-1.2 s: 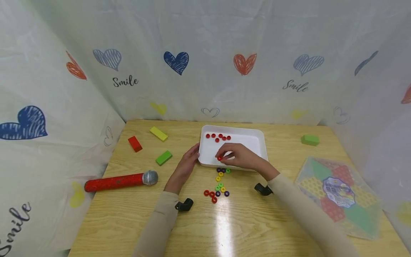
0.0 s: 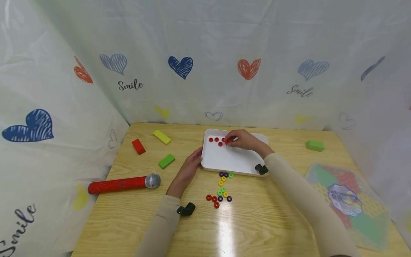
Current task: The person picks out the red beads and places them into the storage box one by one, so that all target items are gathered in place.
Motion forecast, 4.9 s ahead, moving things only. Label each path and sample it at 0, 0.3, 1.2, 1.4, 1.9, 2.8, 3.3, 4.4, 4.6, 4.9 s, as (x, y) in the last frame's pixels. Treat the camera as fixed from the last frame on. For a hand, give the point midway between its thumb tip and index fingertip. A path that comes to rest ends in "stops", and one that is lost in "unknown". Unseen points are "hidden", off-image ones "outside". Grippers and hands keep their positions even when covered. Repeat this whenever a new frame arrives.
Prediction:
red bead: (209, 197) (209, 197) (209, 197) (209, 197) (209, 197) (207, 201) (208, 199) (235, 142) stops
right hand: (225, 144) (224, 147) (224, 146) (220, 154) (207, 186) (203, 206) (204, 204) (232, 144) stops

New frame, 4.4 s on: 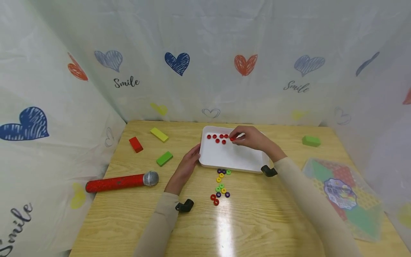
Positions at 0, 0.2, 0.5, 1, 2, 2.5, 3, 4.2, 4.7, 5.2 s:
red bead: (213, 197) (213, 197) (213, 197) (213, 197) (213, 197) (213, 197) (213, 197) (214, 193) (227, 162) (241, 135)
right hand: (230, 141) (231, 138) (229, 139) (226, 143) (219, 158) (211, 192) (210, 201) (211, 198) (224, 166) (238, 138)

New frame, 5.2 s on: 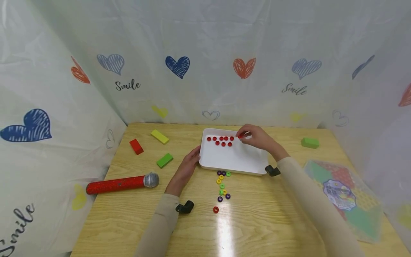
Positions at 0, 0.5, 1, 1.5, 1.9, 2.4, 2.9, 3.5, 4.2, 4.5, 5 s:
red bead: (216, 209) (216, 209) (216, 209) (216, 209) (216, 209) (216, 209) (216, 209) (216, 206) (215, 201) (219, 181) (224, 149)
right hand: (237, 139) (235, 139) (233, 142) (235, 142) (230, 156) (212, 202) (210, 215) (211, 215) (210, 206) (215, 186) (222, 153)

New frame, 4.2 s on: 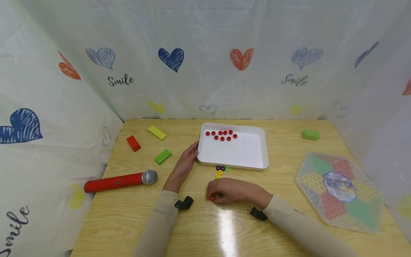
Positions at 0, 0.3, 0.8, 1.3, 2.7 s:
red bead: (213, 198) (217, 178) (222, 144) (217, 134) (210, 138)
right hand: (209, 203) (213, 183) (220, 148) (214, 137) (207, 139)

